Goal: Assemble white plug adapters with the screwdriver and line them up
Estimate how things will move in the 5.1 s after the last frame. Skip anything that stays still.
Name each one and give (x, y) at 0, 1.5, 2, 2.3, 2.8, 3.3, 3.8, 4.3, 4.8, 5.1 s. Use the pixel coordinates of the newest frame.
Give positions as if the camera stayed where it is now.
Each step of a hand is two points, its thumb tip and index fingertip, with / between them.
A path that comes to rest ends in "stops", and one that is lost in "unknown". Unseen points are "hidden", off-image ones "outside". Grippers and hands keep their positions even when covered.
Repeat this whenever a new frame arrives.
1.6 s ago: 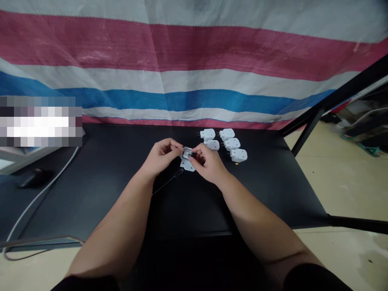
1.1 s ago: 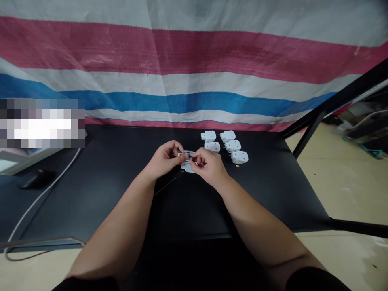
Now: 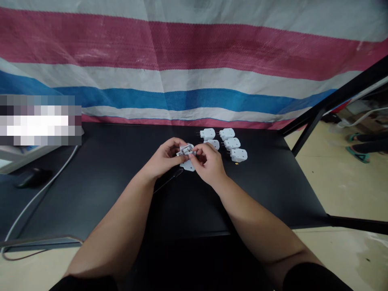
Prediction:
left hand: (190, 159)/(187, 148) (189, 157)/(185, 147) (189, 158)/(186, 148) (190, 158)/(186, 148) (190, 159)/(186, 148) (184, 150)/(179, 142) (183, 149)/(181, 143) (185, 150)/(185, 143) (187, 156)/(187, 146) (189, 159)/(188, 148)

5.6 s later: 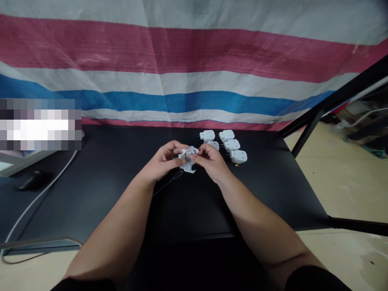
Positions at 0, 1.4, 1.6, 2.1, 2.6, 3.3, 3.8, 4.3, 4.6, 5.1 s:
white plug adapter body: (189, 154) (187, 150) (187, 150) (187, 151) (187, 151) (187, 151) (187, 150) (187, 153) (186, 154) (174, 145)
left hand: (188, 161)/(188, 149) (187, 156)/(184, 148) (188, 156)/(184, 148) (188, 157)/(184, 150) (186, 155)/(183, 148) (187, 156)/(183, 148) (188, 156)/(183, 148) (184, 156)/(183, 149) (189, 164)/(188, 147) (181, 152)/(175, 142)
right hand: (188, 156)/(200, 156) (193, 150)/(195, 150) (193, 150)/(195, 151) (193, 151)/(195, 152) (192, 151)/(195, 152) (193, 150)/(195, 152) (194, 148)/(196, 150) (192, 152)/(196, 150) (192, 152)/(196, 153) (190, 175)/(188, 171)

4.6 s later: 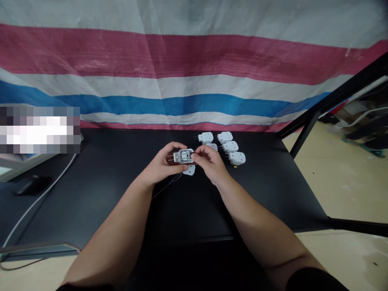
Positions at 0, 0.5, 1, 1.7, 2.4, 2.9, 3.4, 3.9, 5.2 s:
white plug adapter body: (184, 157) (172, 148) (174, 153) (183, 163) (183, 164) (207, 165) (215, 163) stops
white plug adapter cover: (189, 170) (188, 169) (189, 168) (183, 161) (183, 161) (207, 163) (215, 161) stops
left hand: (188, 167)/(186, 150) (179, 154)/(173, 144) (179, 159)/(176, 148) (185, 169)/(184, 160) (183, 169)/(184, 160) (205, 172)/(205, 160) (214, 170)/(213, 158) (206, 173)/(204, 157) (158, 198)/(161, 196)
right hand: (190, 154)/(195, 155) (189, 178)/(186, 173) (192, 173)/(190, 169) (186, 167)/(182, 163) (187, 168)/(182, 166) (237, 163)/(235, 157) (242, 163)/(238, 158) (245, 162)/(243, 156) (216, 188)/(210, 175)

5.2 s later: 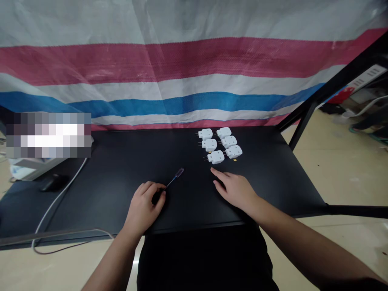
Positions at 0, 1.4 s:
right hand: (217, 181)/(211, 169) (225, 174)/(218, 165)

